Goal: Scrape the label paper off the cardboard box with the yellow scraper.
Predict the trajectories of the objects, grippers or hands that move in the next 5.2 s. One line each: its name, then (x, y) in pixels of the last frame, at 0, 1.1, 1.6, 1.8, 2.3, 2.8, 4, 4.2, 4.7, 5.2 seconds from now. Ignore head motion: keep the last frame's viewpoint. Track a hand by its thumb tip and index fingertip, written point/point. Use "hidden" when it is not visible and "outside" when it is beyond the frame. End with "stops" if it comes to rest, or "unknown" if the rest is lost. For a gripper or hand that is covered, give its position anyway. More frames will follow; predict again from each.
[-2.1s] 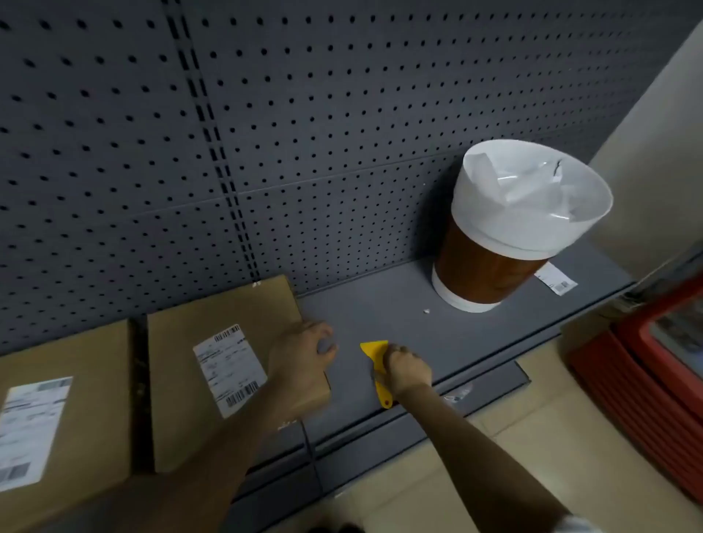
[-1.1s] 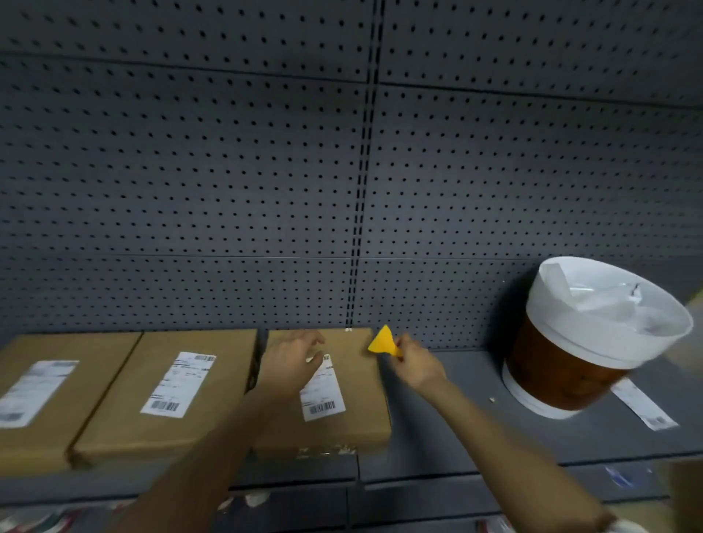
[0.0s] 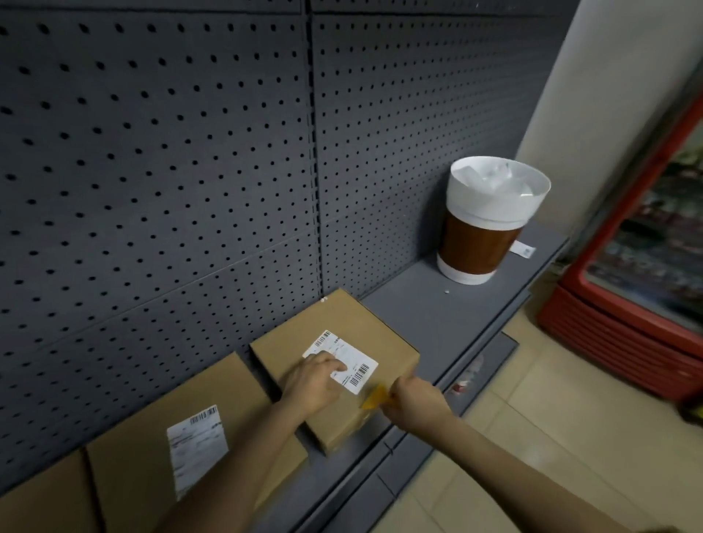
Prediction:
yellow plastic scraper: (377, 398) (384, 383) (374, 388) (374, 388) (377, 393) (370, 350) (288, 343) (285, 354) (310, 360) (308, 362)
white shipping label: (343, 360) (343, 360) (343, 360) (343, 360) (343, 360) (343, 360) (336, 360) (335, 360) (336, 355) (350, 330)
left hand: (340, 389)/(347, 363) (351, 401)/(355, 369) (353, 400)/(357, 364) (354, 400)/(357, 363) (354, 400)/(357, 364) (355, 400)/(348, 358) (287, 328)/(284, 329) (291, 350)/(285, 348) (321, 360)/(310, 359) (317, 363)/(309, 361)
right hand: (383, 399)/(394, 396) (388, 395)/(388, 408) (375, 396)/(371, 413) (375, 396)/(370, 409) (380, 397)/(371, 413) (369, 357)/(362, 373) (352, 386)/(354, 382) (351, 397)/(352, 389) (357, 369)/(355, 367) (361, 306)/(364, 310)

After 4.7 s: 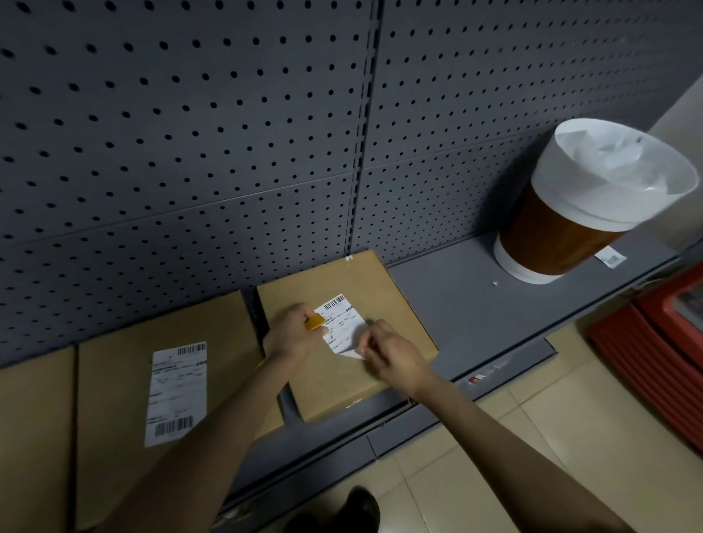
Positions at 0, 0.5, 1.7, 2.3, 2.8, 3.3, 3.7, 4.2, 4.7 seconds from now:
yellow plastic scraper: (314, 322) (313, 323) (305, 321) (322, 309) (337, 340) (347, 321) (325, 319) (355, 276) (440, 246)
white shipping label: (343, 326) (366, 303) (435, 330) (440, 327) stops
small white label scrap: hidden (327, 317) (327, 317) (327, 317) (327, 317) (327, 317) (329, 312) (336, 299) (407, 265)
left hand: (326, 325)/(315, 321) (322, 327)/(313, 323) (322, 323)/(312, 324) (330, 278)/(339, 294) (309, 341)/(320, 313) (310, 338)/(320, 311) (311, 337)/(306, 300) (312, 336)/(305, 301) (364, 311)/(359, 271)
right hand: (362, 350)/(360, 346) (386, 280)/(388, 285) (435, 321)/(442, 330) (320, 318)/(318, 317) (355, 346)/(355, 344) (341, 335)/(356, 335) (322, 335)/(325, 322) (347, 287)/(350, 296) (418, 262)/(422, 270)

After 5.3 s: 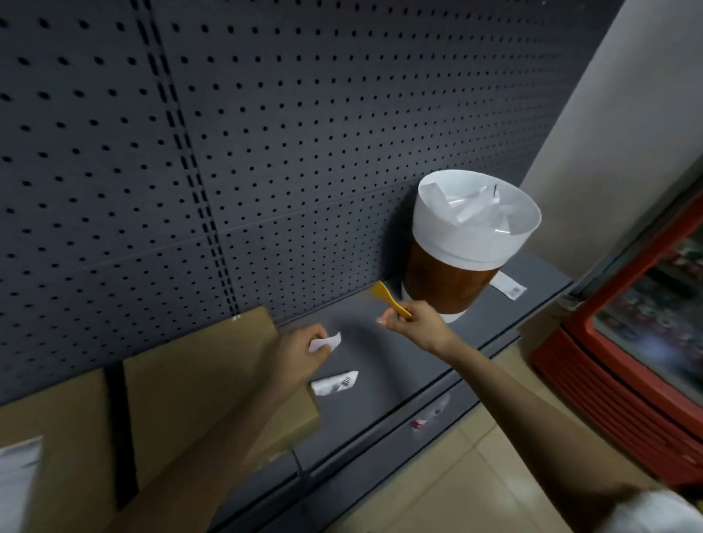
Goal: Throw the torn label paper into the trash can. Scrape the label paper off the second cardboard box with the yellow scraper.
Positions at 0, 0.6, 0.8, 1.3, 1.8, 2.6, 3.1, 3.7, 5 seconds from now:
yellow plastic scraper: (391, 301) (399, 336) (408, 319) (492, 200) (527, 153) (481, 189) (476, 164) (296, 234) outside
white shipping label: (335, 384) (352, 381) (361, 363) (471, 210) (519, 168) (470, 212) (470, 212) hidden hidden
left hand: (334, 344)/(324, 350) (357, 370)/(336, 372) (365, 350)/(350, 363) (469, 216)/(460, 204) (523, 166)/(512, 161) (452, 178)/(458, 170) (446, 181)/(454, 173) (267, 310)/(276, 292) outside
right hand: (376, 322)/(382, 326) (391, 356)/(396, 356) (398, 340)/(405, 340) (472, 212)/(477, 215) (512, 165)/(515, 172) (485, 198)/(486, 211) (484, 173)/(478, 154) (307, 239)/(308, 257) outside/(15, 475)

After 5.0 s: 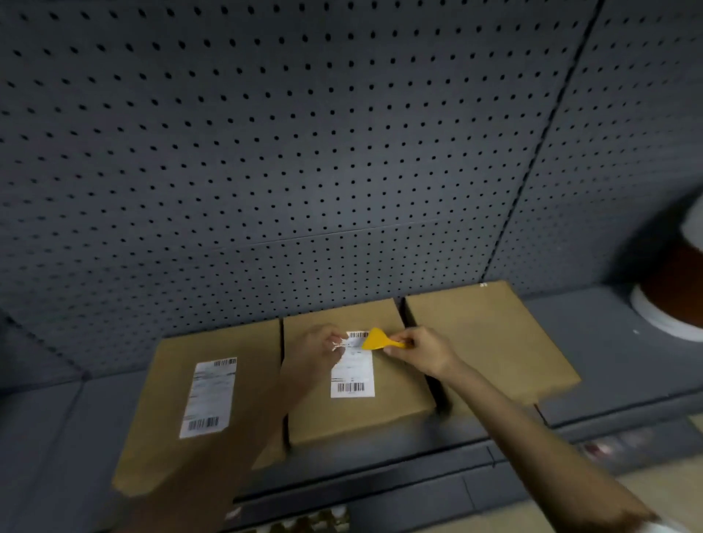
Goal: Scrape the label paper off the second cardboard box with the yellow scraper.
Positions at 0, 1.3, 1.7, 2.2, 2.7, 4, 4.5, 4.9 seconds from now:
yellow plastic scraper: (381, 341) (396, 382) (387, 380) (399, 385) (389, 385) (389, 362) (396, 374) (367, 377)
left hand: (343, 347)/(347, 344) (364, 399)/(363, 369) (365, 401)/(363, 369) (372, 402)/(366, 369) (372, 402)/(365, 371) (372, 405)/(366, 371) (366, 411)/(363, 372) (356, 414)/(346, 355)
right hand: (384, 349)/(384, 344) (400, 387)/(406, 383) (397, 382)/(399, 375) (405, 388)/(404, 376) (397, 392)/(396, 385) (390, 370)/(396, 360) (393, 384)/(401, 372) (367, 390)/(368, 377)

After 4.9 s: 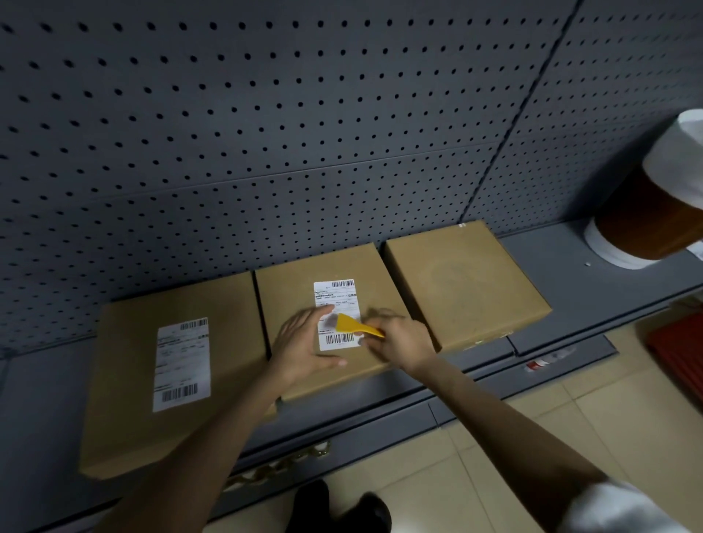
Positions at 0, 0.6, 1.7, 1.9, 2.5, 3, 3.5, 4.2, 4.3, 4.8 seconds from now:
yellow plastic scraper: (357, 326) (348, 337) (360, 312) (356, 323) (364, 300) (372, 272) (391, 301) (381, 295) (378, 299) (370, 306)
white shipping label: (338, 313) (338, 313) (339, 308) (339, 307) (344, 302) (346, 303) (347, 298) (320, 273) (324, 276) (325, 305)
left hand: (349, 364)/(332, 306) (349, 362)/(331, 302) (350, 365)/(333, 303) (350, 365)/(329, 298) (352, 367)/(333, 289) (355, 357)/(323, 294) (338, 313)/(337, 317) (302, 260)/(301, 266) (307, 265)/(306, 271) (310, 318)/(311, 317)
right hand: (359, 339)/(357, 326) (363, 340)/(357, 327) (364, 322)/(368, 319) (352, 337)/(357, 329) (365, 309)/(372, 308) (368, 283)/(371, 282) (392, 308)/(390, 308) (385, 301)/(378, 302) (384, 305)/(377, 306) (381, 311)/(381, 316)

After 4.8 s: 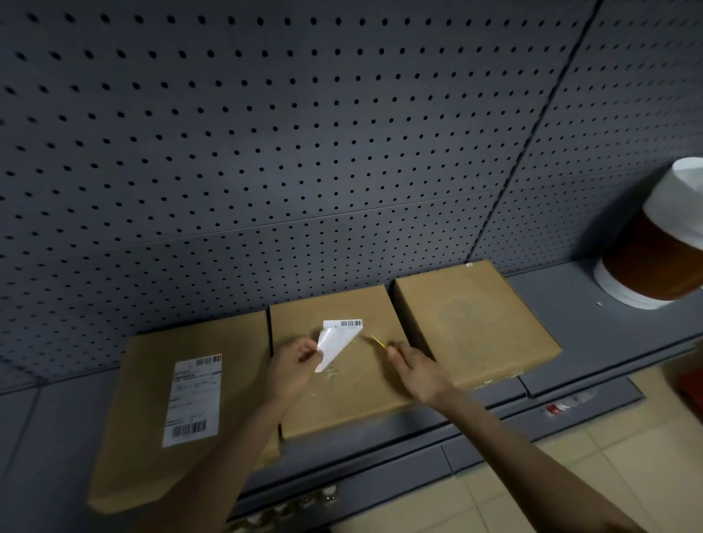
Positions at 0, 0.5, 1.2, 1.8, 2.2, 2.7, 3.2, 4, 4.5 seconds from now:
yellow plastic scraper: (379, 343) (357, 341) (378, 347) (393, 335) (372, 328) (382, 325) (367, 321) (376, 325) (369, 328)
left hand: (321, 353)/(323, 353) (315, 361)/(315, 360) (307, 348)/(301, 331) (329, 341)/(328, 344) (322, 339)/(319, 342) (320, 336)/(318, 339) (319, 334)/(317, 337) (317, 332)/(315, 336) (311, 325)/(312, 331)
right hand: (389, 348)/(390, 353) (360, 341)/(370, 330) (385, 359)/(380, 342) (410, 343)/(396, 325) (385, 336)/(378, 331) (396, 327)/(385, 320) (376, 319)/(369, 314) (382, 322)/(377, 315) (388, 341)/(376, 320)

